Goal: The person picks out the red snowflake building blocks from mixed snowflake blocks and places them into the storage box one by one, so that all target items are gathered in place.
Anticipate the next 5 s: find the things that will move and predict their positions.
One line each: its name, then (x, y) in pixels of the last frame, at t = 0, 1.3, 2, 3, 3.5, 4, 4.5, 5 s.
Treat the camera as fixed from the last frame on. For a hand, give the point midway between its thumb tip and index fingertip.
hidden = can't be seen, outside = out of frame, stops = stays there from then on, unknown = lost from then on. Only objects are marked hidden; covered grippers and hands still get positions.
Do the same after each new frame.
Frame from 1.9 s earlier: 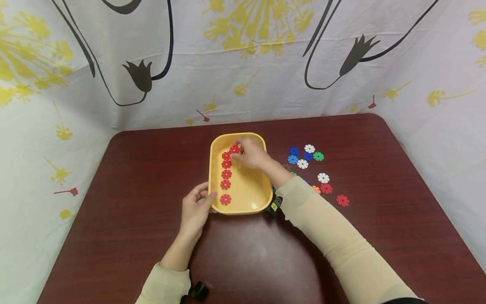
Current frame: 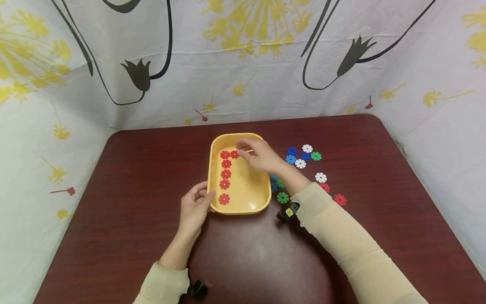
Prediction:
right hand: (240, 148) (282, 151) (296, 157) (318, 172) (327, 181) (331, 189) stops

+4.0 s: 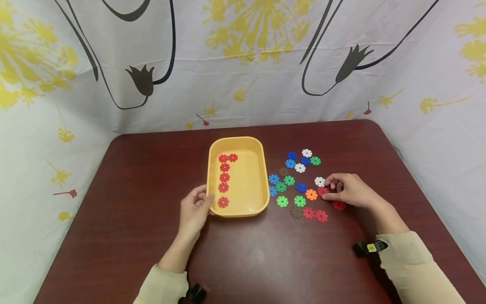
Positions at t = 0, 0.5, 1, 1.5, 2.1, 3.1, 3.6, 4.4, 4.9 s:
red snowflake block: (323, 193) (323, 193) (323, 191) (326, 189) (327, 183) (286, 157) (266, 156) (248, 155) (240, 156)
right hand: (329, 193) (330, 194) (329, 194) (331, 191) (329, 187) (288, 161) (269, 159) (250, 157) (242, 158)

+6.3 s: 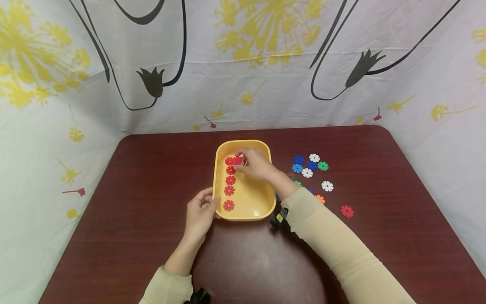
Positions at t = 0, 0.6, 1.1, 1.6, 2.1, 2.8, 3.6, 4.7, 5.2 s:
right hand: (239, 162) (244, 168) (252, 160) (274, 164) (283, 167) (297, 172) (320, 179) (346, 199) (352, 210)

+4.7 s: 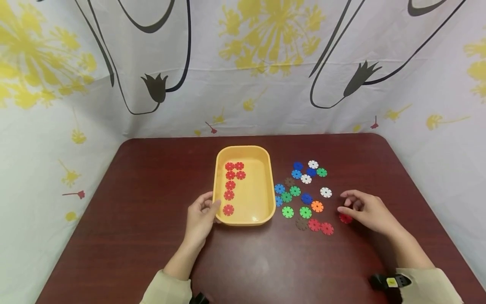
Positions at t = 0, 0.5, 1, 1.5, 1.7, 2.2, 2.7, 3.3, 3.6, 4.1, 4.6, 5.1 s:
red snowflake block: (345, 218) (345, 218) (345, 216) (342, 214) (343, 213) (342, 209) (341, 206) (323, 189) (309, 182) (281, 176) (261, 176) (252, 175)
right hand: (344, 205) (349, 215) (352, 220) (346, 216) (347, 215) (346, 212) (346, 209) (327, 192) (313, 186) (284, 179) (265, 179) (255, 178)

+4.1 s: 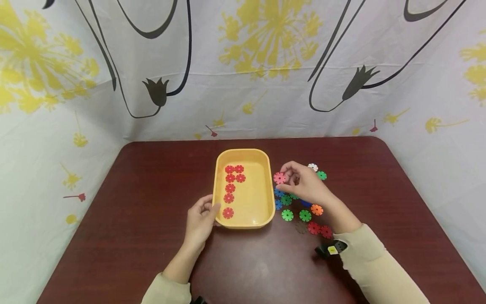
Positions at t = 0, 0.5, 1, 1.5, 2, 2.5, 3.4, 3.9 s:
red snowflake block: (280, 178) (261, 179) (252, 177) (243, 177) (238, 179) (234, 179) (240, 187) (241, 186)
right hand: (283, 182) (264, 181) (254, 180) (246, 180) (240, 180) (238, 181) (242, 179) (241, 176)

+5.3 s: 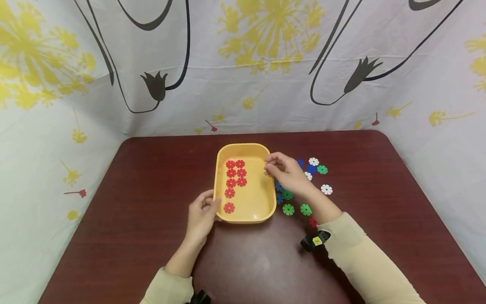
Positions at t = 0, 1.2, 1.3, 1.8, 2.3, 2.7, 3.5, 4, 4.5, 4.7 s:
right hand: (270, 163) (294, 179) (295, 180) (303, 188) (311, 194) (316, 205) (321, 226) stops

